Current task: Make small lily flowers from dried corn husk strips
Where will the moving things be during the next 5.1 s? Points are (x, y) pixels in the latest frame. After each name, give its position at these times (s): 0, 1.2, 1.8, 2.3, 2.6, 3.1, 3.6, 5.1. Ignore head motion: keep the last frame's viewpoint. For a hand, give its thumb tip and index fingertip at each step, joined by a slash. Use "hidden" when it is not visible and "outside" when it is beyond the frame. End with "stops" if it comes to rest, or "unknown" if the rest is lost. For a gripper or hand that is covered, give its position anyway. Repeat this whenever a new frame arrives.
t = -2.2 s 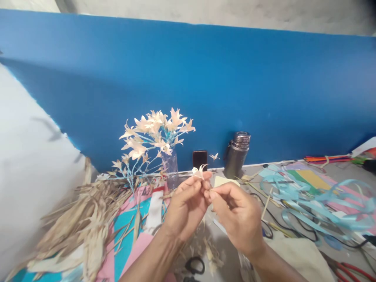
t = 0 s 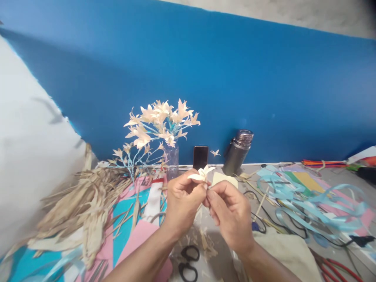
corn husk lily on a wire stem: (203, 175) (206, 179) (209, 187) (200, 178) (197, 162) (145, 177) (263, 84) (181, 174)
left hand: (207, 185)/(208, 191) (210, 185)/(213, 192) (204, 194)/(210, 198) (195, 187)/(199, 201) (200, 182)/(202, 178) (182, 182)/(185, 181) (214, 182)/(215, 177) (196, 200)/(196, 199)
right hand: (209, 190)/(209, 203) (211, 192)/(209, 196) (202, 194)/(200, 199) (199, 203)/(200, 210) (200, 193)/(199, 198) (208, 180)/(205, 182) (221, 168)/(219, 167) (220, 264)/(221, 276)

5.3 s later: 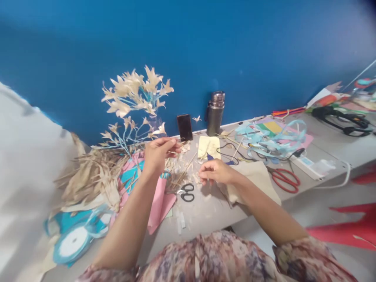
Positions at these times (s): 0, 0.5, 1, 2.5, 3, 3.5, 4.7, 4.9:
corn husk lily on a wire stem: (160, 130) (160, 134) (159, 142) (133, 127) (143, 123) (147, 117) (145, 119) (145, 119)
large red-handled scissors: (279, 176) (279, 176) (279, 176) hidden hidden (283, 174) (230, 170) (259, 174)
beige cloth: (254, 180) (254, 180) (254, 180) (254, 180) (250, 183) (245, 186) (249, 192) (245, 189)
left hand: (177, 142)/(177, 142) (175, 149)/(173, 147) (176, 155)/(173, 154) (164, 144)/(163, 145) (166, 147)/(165, 148) (169, 144)/(168, 145) stops
right hand: (199, 178)/(202, 182) (203, 185)/(204, 186) (207, 192)/(206, 195) unknown

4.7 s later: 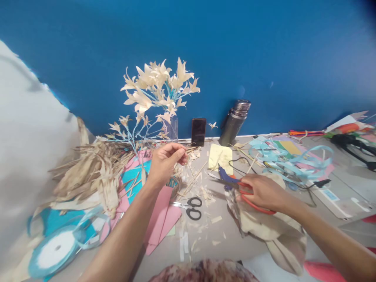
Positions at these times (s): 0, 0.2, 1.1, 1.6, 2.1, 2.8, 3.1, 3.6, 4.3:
corn husk lily on a wire stem: (166, 118) (166, 118) (182, 150) (165, 143) (186, 141) (212, 135) (217, 138) (226, 134) (226, 145)
large red-handled scissors: (247, 190) (280, 200) (291, 203) (297, 205) stops
beige cloth: (270, 223) (262, 216) (271, 217) (269, 203) stops
left hand: (185, 150)/(185, 152) (186, 152)/(185, 152) (199, 178)/(196, 180) (190, 185)/(190, 183) (186, 219)/(186, 227) (200, 188)/(196, 190) (201, 193)/(197, 198) (195, 189)/(197, 195) (200, 195)/(198, 200)
right hand: (237, 196)/(246, 193) (278, 200)/(280, 203) (286, 184)/(282, 186) (200, 191)/(201, 193) (202, 182)/(204, 182) (204, 175)/(203, 175) (203, 177)/(205, 181) (210, 171)/(212, 176) (205, 175)/(203, 176)

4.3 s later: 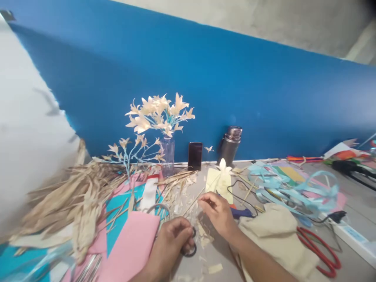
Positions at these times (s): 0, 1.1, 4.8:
corn husk lily on a wire stem: (223, 167) (245, 117) (212, 147)
right hand: (201, 200)/(199, 202) (224, 157)/(222, 158) (203, 189)/(204, 194)

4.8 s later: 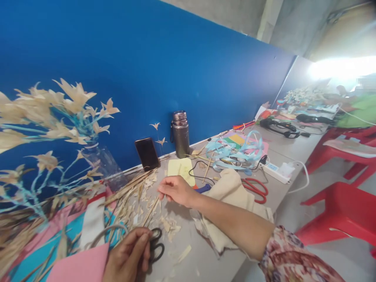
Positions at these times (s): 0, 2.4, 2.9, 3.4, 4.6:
right hand: (156, 190)/(157, 195) (165, 214)/(160, 215) (162, 220)/(159, 213) (163, 205)/(159, 204) (161, 197)/(166, 204)

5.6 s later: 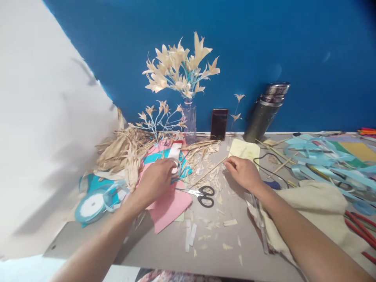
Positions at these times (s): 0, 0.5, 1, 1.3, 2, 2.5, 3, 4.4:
left hand: (170, 169)/(176, 171) (195, 153)/(197, 157) (208, 144)/(212, 143) (197, 162)/(201, 163) (181, 163)/(186, 165) (179, 165)/(185, 169) (188, 150)/(190, 149) (156, 159)/(162, 153)
right hand: (226, 164)/(226, 167) (228, 161)/(227, 166) (231, 158)/(230, 164) (229, 158)/(231, 166) (223, 168)/(222, 171) (222, 169)/(221, 174) stops

